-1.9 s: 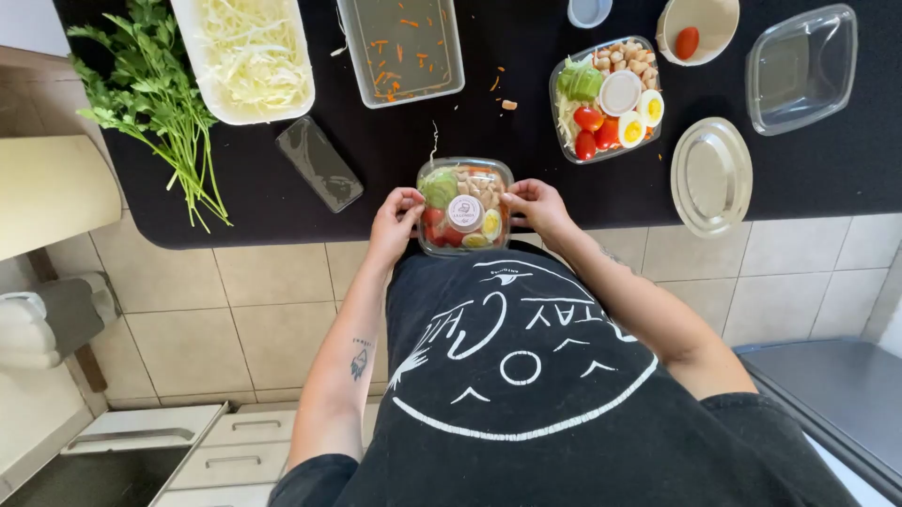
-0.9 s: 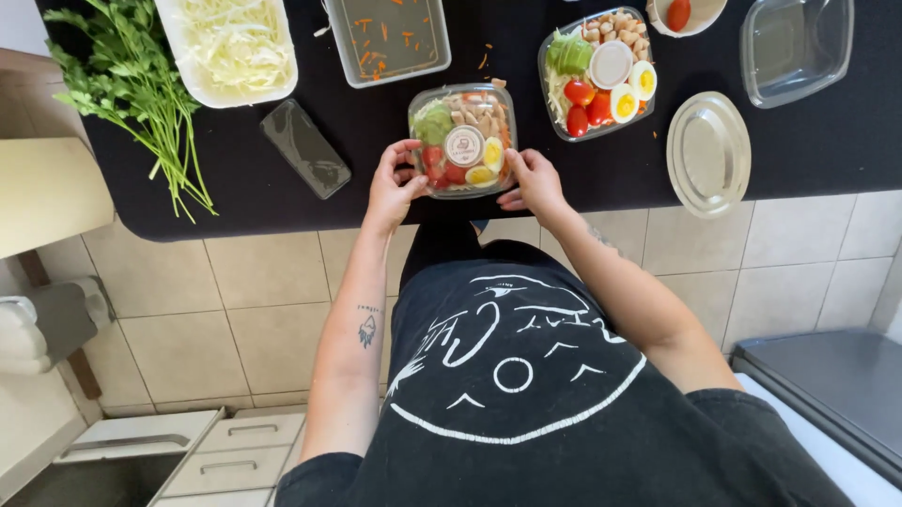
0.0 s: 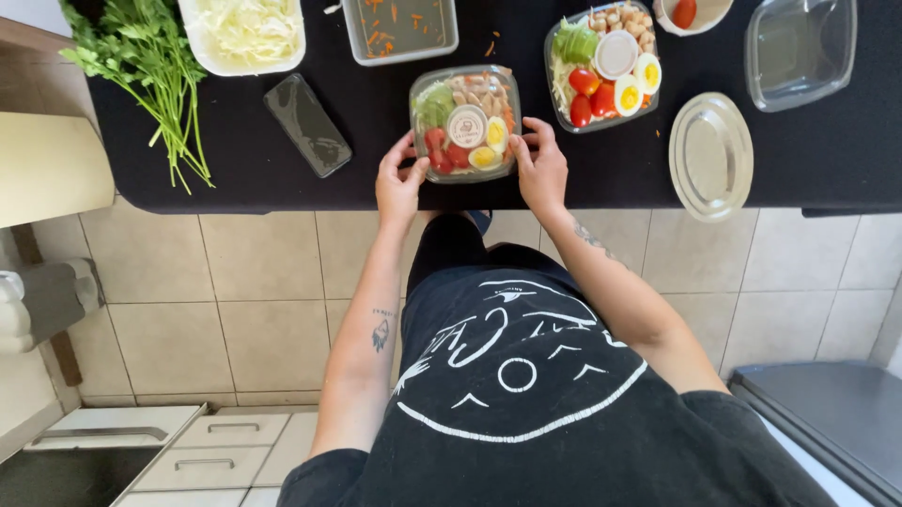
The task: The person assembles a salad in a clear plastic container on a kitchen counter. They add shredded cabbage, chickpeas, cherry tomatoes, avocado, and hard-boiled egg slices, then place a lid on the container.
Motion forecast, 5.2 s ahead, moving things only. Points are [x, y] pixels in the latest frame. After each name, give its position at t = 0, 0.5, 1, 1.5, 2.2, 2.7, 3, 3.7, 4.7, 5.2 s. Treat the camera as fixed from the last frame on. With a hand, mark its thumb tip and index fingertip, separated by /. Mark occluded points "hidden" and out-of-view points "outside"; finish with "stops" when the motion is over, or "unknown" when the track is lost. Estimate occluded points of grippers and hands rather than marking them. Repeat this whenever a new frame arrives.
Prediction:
clear lid with round sticker: [467, 124] [481, 117] [570, 191] [603, 158] stops
left hand: [423, 158]/[408, 135] [422, 158]/[406, 128] [414, 171]/[407, 163] [442, 124]/[446, 111] [464, 123]/[475, 113] [465, 125]/[472, 112] [469, 122]/[464, 98] [458, 126]/[459, 107] stops
right hand: [516, 138]/[527, 122] [533, 131]/[538, 115] [602, 239]/[600, 237] [555, 202]/[575, 183] [479, 151]/[508, 131] [485, 143]/[511, 122] [479, 121]/[488, 108] [466, 111]/[473, 101] [464, 118]/[472, 107] [482, 110]/[490, 101]

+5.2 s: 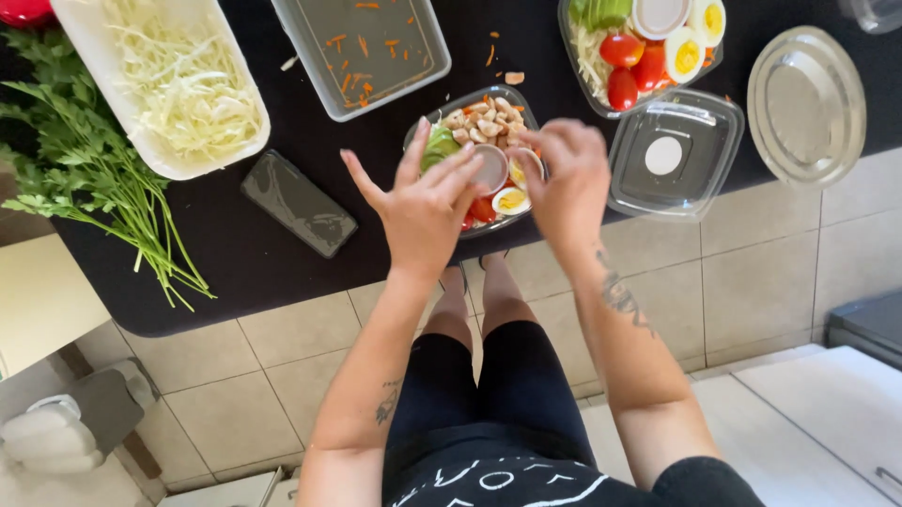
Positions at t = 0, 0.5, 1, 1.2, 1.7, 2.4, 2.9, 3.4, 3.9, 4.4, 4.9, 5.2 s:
left hand: [488, 180]/[484, 156] [480, 123]/[480, 130] [477, 143]/[486, 121] [477, 187]/[479, 159] [441, 223]/[430, 196] [458, 218]/[451, 191] [408, 199]/[397, 180] [415, 172]/[409, 157] [398, 176]/[371, 138] [424, 174]/[392, 114] [394, 189]/[372, 155] [433, 277]/[423, 249]
right hand: [511, 149]/[520, 136] [488, 123]/[496, 128] [514, 130]/[507, 109] [539, 180]/[542, 153] [469, 232]/[472, 211] [460, 226]/[461, 213] [469, 218]/[471, 199] [414, 174]/[423, 152] [428, 181]/[434, 135] [522, 131]/[512, 102] [568, 197]/[573, 207] [645, 245]/[628, 253]

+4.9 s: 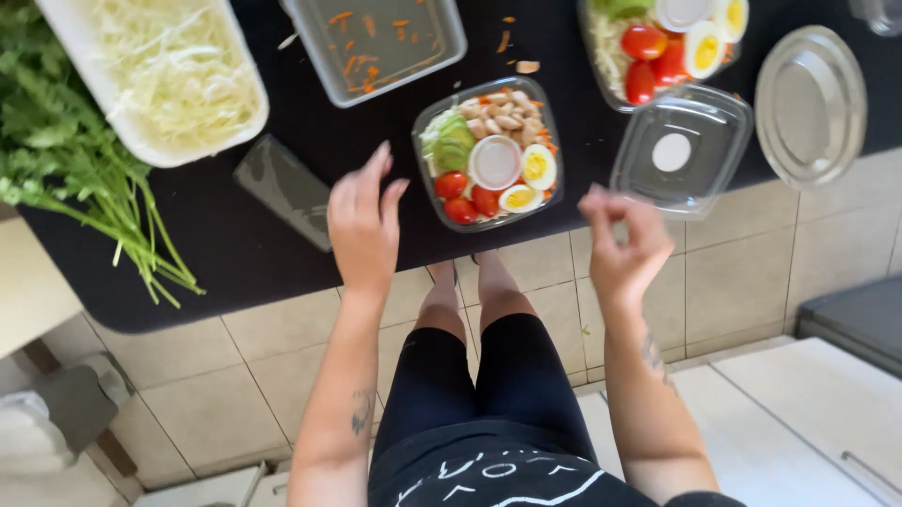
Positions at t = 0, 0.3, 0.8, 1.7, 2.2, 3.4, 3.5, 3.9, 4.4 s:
clear lid with round sticker: [678, 151] [678, 151] [682, 154] [565, 392] [656, 194] [675, 166] [675, 166] [675, 166] [658, 163]
left hand: [405, 184]/[384, 147] [441, 275]/[431, 246] [619, 199]/[609, 169] [487, 481]/[485, 445] [397, 316]/[396, 294] [495, 188]/[510, 163] [487, 198]/[511, 158] [496, 182]/[517, 166] [520, 292]/[524, 273]
right hand: [586, 196]/[590, 205] [655, 244]/[638, 252] [753, 200]/[741, 188] [640, 389]/[635, 363] [660, 258]/[657, 252] [521, 215]/[555, 164] [519, 216]/[557, 167] [534, 234]/[574, 177] [640, 219]/[644, 227]

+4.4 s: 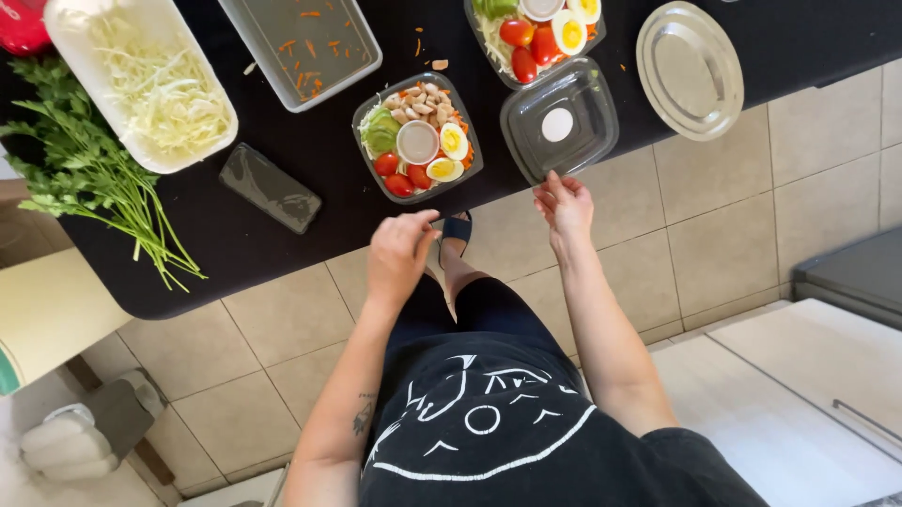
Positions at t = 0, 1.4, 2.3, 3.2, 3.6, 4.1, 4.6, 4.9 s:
clear lid with round sticker: [558, 123] [436, 185] [411, 144] [415, 141] stops
left hand: [441, 230]/[438, 212] [363, 169]/[322, 116] [376, 191]/[348, 167] [388, 193]/[365, 182] [387, 191]/[385, 188] [390, 191]/[384, 189] [387, 187]/[379, 175] [390, 186]/[377, 172]
right hand: [550, 171]/[561, 179] [507, 201]/[506, 204] [467, 152]/[476, 166] [465, 147]/[473, 145] [467, 149]/[472, 148] [469, 151]/[471, 150] [469, 143]/[473, 139] [449, 107]/[449, 94]

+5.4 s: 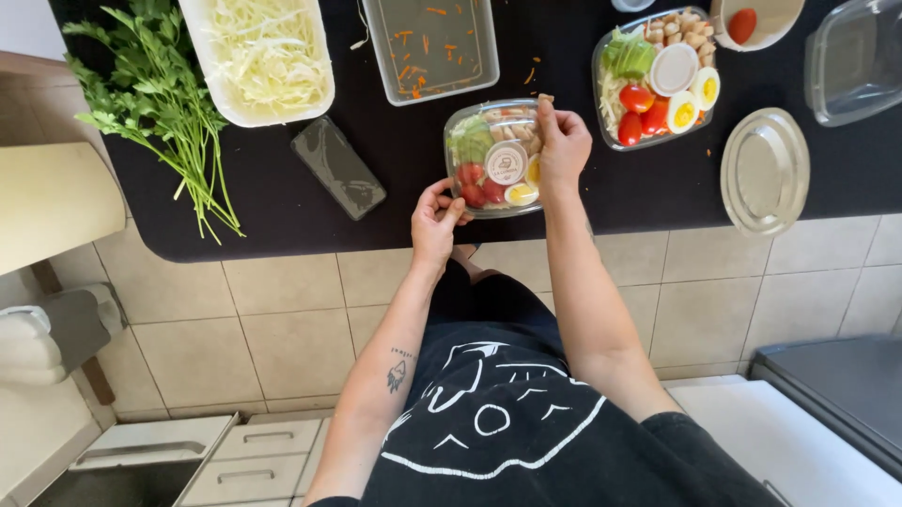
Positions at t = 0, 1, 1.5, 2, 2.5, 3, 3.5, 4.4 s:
left hand: [461, 199]/[451, 179] [446, 130]/[445, 126] [449, 112]/[457, 123] [452, 113]/[457, 118] [449, 138]/[436, 120] [452, 164]/[454, 127] [454, 171]/[460, 136] [448, 170]/[452, 148]
right hand: [541, 101]/[542, 115] [538, 95]/[537, 104] [536, 95]/[537, 104] [537, 98]/[540, 105] [537, 97]/[539, 106] [538, 106]/[535, 106] [550, 155]/[554, 151] [549, 182]/[555, 177]

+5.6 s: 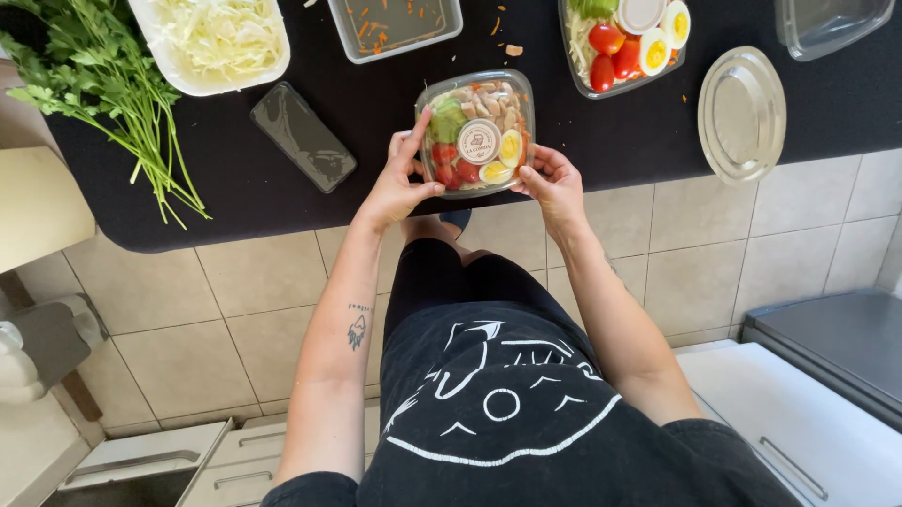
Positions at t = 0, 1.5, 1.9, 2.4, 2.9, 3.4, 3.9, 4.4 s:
clear plastic salad container: [475, 135] [479, 124] [478, 125] [474, 118] [467, 108] [463, 106] stops
clear lid with round sticker: [478, 138] [481, 127] [479, 127] [478, 122] [472, 114] [468, 111] stops
left hand: [444, 189]/[423, 112] [475, 188]/[416, 123] [478, 188]/[417, 125] [477, 186]/[415, 119] [466, 175]/[410, 107] [453, 165]/[410, 105] [400, 88]/[415, 83] [406, 74]/[419, 78]
right hand: [520, 168]/[527, 147] [511, 158]/[536, 139] [539, 118]/[537, 121] [523, 82]/[519, 86] [493, 49]/[497, 54] [480, 38]/[478, 42] [488, 41]/[486, 46] [473, 36]/[476, 41]

